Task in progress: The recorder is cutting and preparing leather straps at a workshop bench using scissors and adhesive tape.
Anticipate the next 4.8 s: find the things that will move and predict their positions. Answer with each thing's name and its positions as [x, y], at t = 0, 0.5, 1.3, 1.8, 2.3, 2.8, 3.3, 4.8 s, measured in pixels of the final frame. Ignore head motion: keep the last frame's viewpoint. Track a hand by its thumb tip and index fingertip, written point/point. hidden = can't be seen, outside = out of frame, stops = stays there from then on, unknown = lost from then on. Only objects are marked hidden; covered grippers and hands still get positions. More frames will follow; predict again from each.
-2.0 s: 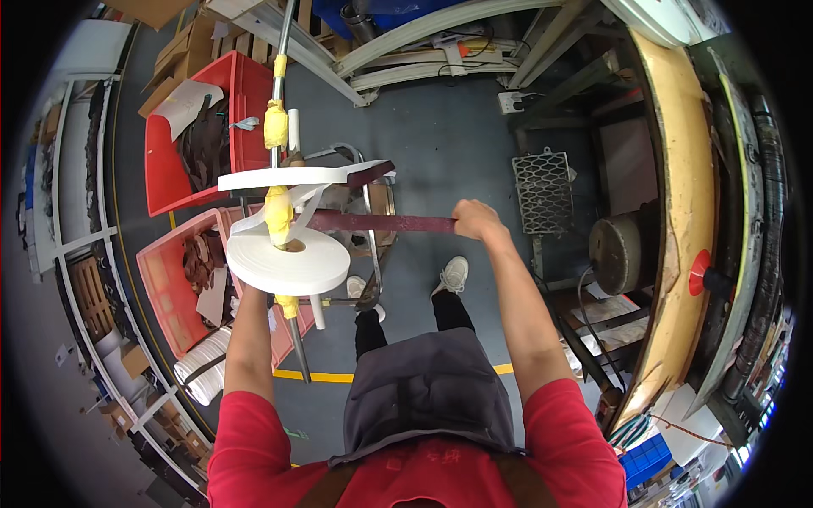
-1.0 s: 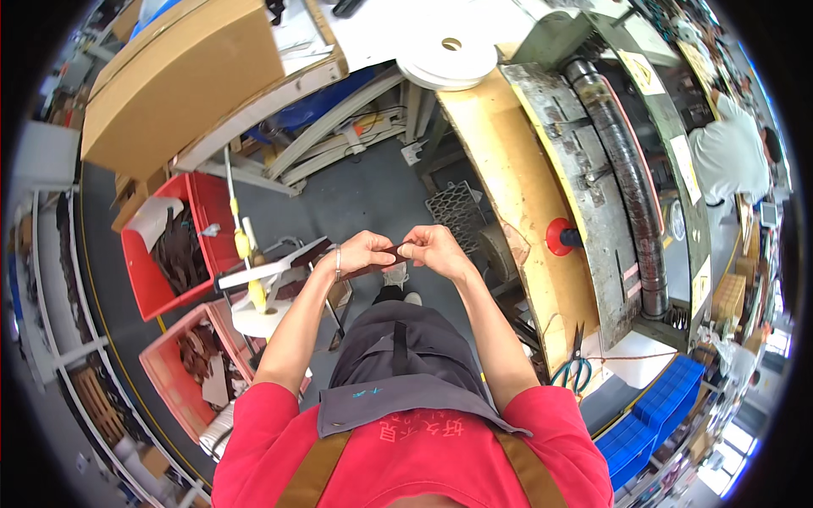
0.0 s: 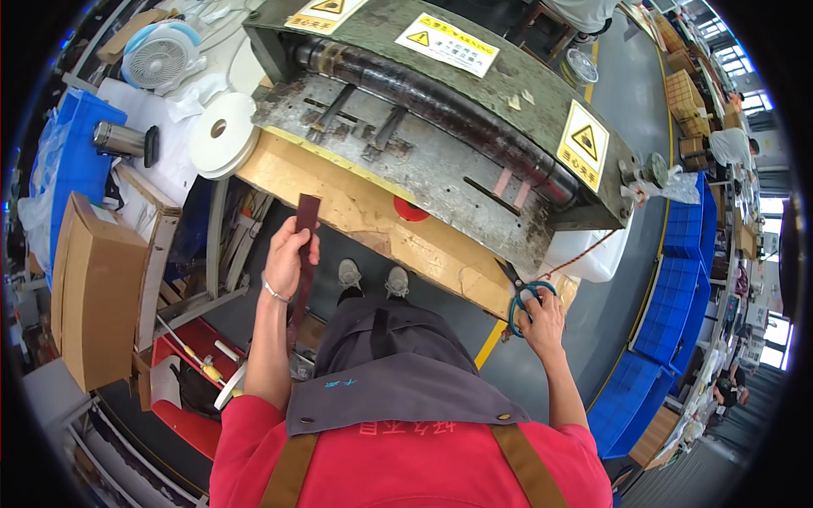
maroon leather strap: [304, 260] [329, 247] [348, 238] [345, 239] [346, 243] [333, 254] [332, 254] hidden
teal-handled scissors: [523, 293] [449, 305] [384, 260] [382, 256] [386, 252] [390, 250] [388, 249] [397, 253]
left hand: [307, 230]/[316, 225] [336, 227]/[344, 229] [349, 241]/[356, 239] [358, 225]/[363, 229] stops
right hand: [526, 315]/[530, 307] [459, 328]/[447, 315] [367, 261]/[371, 251] [364, 255]/[370, 247] [373, 246]/[373, 251] [379, 243]/[378, 249] [376, 248]/[379, 249] [382, 258]/[390, 256]

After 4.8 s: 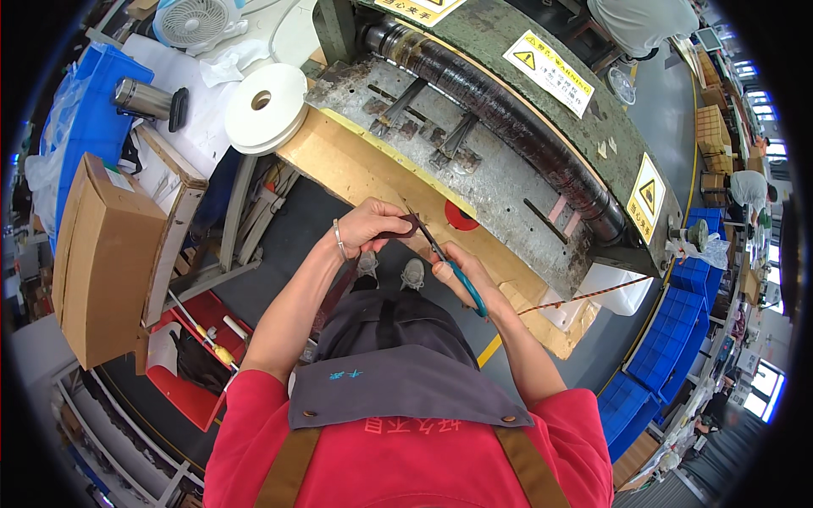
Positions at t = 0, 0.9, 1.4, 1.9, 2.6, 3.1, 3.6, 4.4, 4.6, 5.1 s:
maroon leather strap: hidden [356, 258] [353, 258] [391, 258] [395, 222] [406, 210] [423, 196] [423, 191] stops
teal-handled scissors: [446, 262] [448, 255] [448, 252] [455, 235] [498, 263] [488, 279] [477, 244] [466, 229] stops
right hand: [433, 267]/[436, 262] [431, 264]/[438, 253] [430, 262]/[438, 247] [428, 241]/[440, 219] [471, 274]/[484, 249] [474, 287]/[482, 269] [474, 252]/[461, 242] [480, 215]/[446, 228] [478, 212]/[446, 225] [471, 211]/[443, 225]

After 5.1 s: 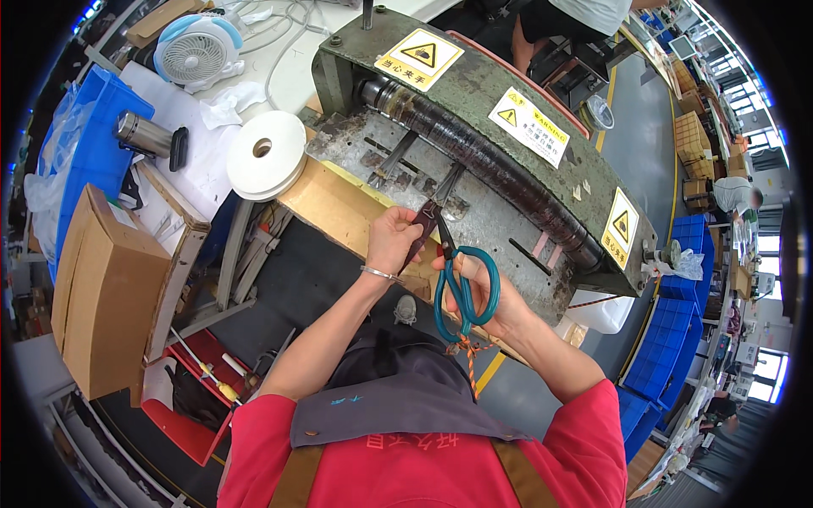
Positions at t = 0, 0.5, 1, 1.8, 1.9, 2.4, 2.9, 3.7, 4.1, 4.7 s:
maroon leather strap: [420, 231] [416, 233] [410, 243] [417, 239] [416, 238] [427, 227] [430, 226] [415, 245] [415, 249] [422, 240]
teal-handled scissors: [456, 267] [447, 265] [445, 269] [443, 262] [447, 264] [468, 242] [471, 227] [456, 228] [465, 228] [456, 233]
left hand: [421, 225]/[419, 221] [418, 222]/[416, 217] [418, 224]/[413, 213] [420, 223]/[410, 207] [421, 223]/[411, 207] [426, 225]/[417, 209] [430, 225]/[419, 210] [423, 231]/[424, 242] stops
right hand: [463, 255]/[437, 268] [455, 254]/[427, 264] [450, 255]/[424, 263] [451, 247]/[428, 257] [454, 253]/[430, 261] [479, 217]/[448, 243] [479, 202]/[458, 235] [460, 199]/[435, 224] [471, 199]/[447, 223] [469, 209]/[444, 229]

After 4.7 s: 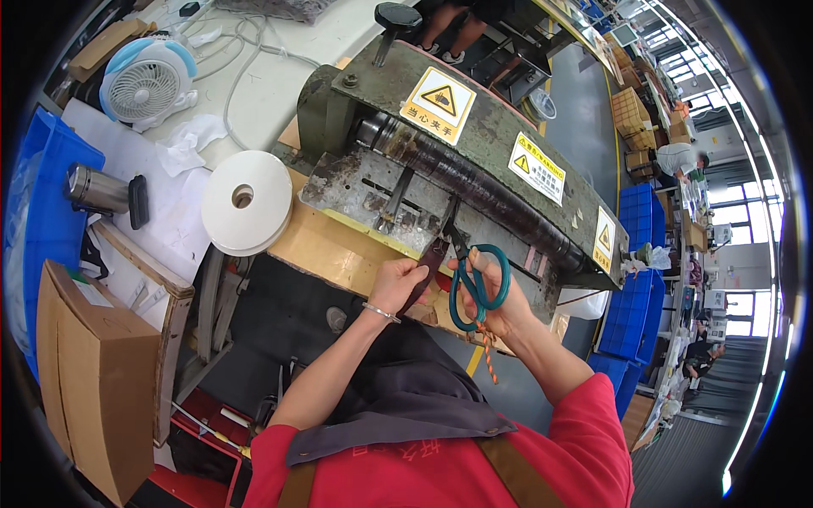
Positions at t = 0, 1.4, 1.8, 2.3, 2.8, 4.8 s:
maroon leather strap: [424, 273] [420, 278] [420, 277] [422, 275] [424, 271] [380, 339]
teal-handled scissors: [470, 269] [471, 253] [473, 250] [474, 249] [471, 252] [457, 343]
left hand: [427, 268]/[427, 278] [425, 268]/[427, 276] [426, 267]/[426, 275] [428, 267]/[427, 275] [430, 263]/[427, 274] [360, 324]/[361, 323]
right hand: [482, 247]/[454, 264] [480, 228]/[455, 246] [481, 226]/[457, 245] [482, 224]/[456, 243] [479, 227]/[456, 244] [465, 362]/[448, 334]

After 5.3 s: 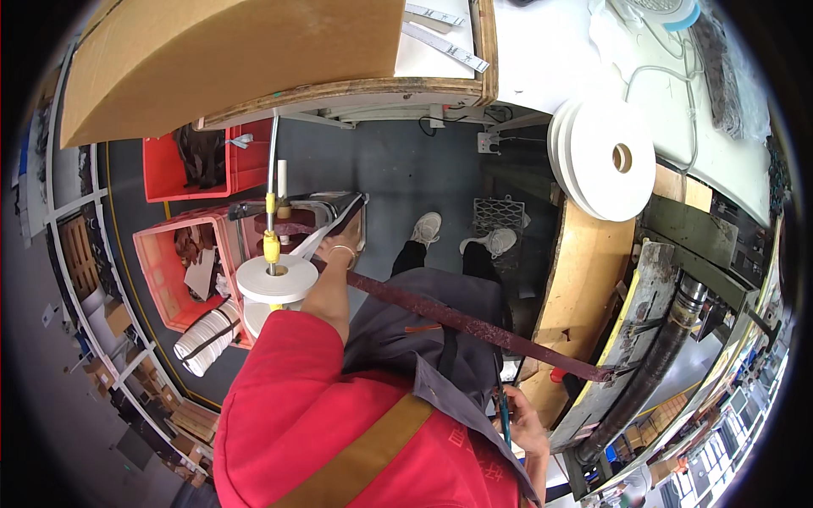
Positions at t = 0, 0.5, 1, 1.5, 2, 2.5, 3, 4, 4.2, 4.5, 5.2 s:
maroon leather strap: [348, 217] [322, 232] [363, 257] [390, 235] [495, 294] [556, 359] [586, 376] [569, 414] [565, 419] [566, 422] [556, 420]
teal-handled scissors: [503, 406] [500, 406] [498, 395] [494, 388] [510, 347] [552, 355] [534, 403] [516, 424] [514, 428] [510, 427] [505, 427]
left hand: [350, 242]/[333, 235] [335, 238]/[329, 232] [369, 257]/[364, 253] [406, 241]/[410, 240] [482, 291]/[487, 287] [527, 347]/[527, 345] [557, 357]/[561, 356] [546, 404]/[538, 402] [543, 410]/[535, 409] [542, 414]/[536, 412] [534, 412]/[528, 410]
right hand: [488, 426]/[499, 390] [480, 420]/[492, 386] [478, 411]/[493, 378] [476, 400]/[492, 367] [490, 344]/[509, 326] [534, 346]/[561, 338] [525, 406]/[534, 377] [519, 420]/[523, 396] [517, 432]/[517, 400] [512, 428]/[508, 408] [507, 422]/[504, 411]

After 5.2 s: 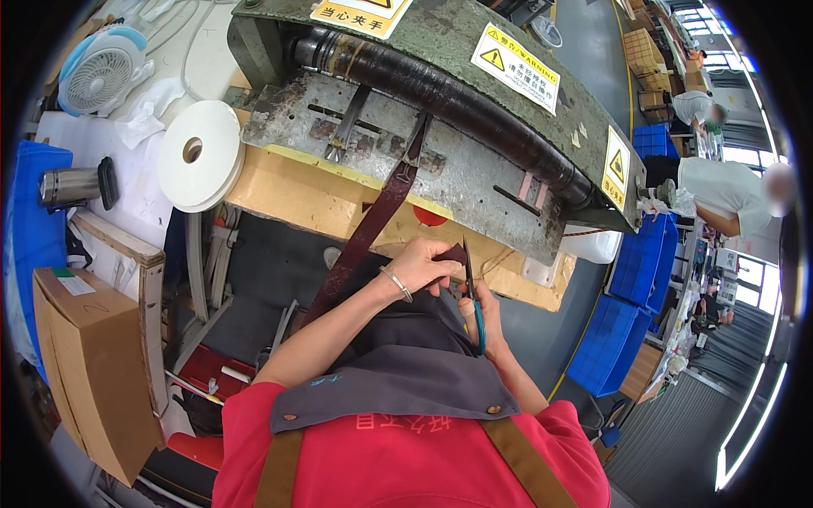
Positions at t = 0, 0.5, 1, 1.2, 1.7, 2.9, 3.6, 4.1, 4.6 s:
maroon leather strap: [448, 257] [437, 273] [433, 268] [434, 269] [440, 271] [333, 211] [336, 192] stops
teal-handled scissors: [475, 300] [483, 301] [487, 298] [487, 298] [492, 294] [426, 272] [359, 242] [351, 226] [343, 218]
left hand: [458, 266]/[456, 271] [442, 285]/[443, 286] [438, 281]/[443, 277] [442, 276]/[444, 276] [453, 269]/[451, 274] [334, 191]/[339, 196] [336, 179]/[340, 188] [333, 177]/[338, 186] [335, 176]/[336, 183]
right hand: [457, 300]/[463, 290] [470, 315]/[464, 288] [474, 316]/[474, 294] [473, 316]/[477, 296] [475, 313]/[482, 290] [403, 279]/[410, 256] [359, 248]/[341, 240] [353, 221]/[334, 229] [346, 202]/[326, 218]

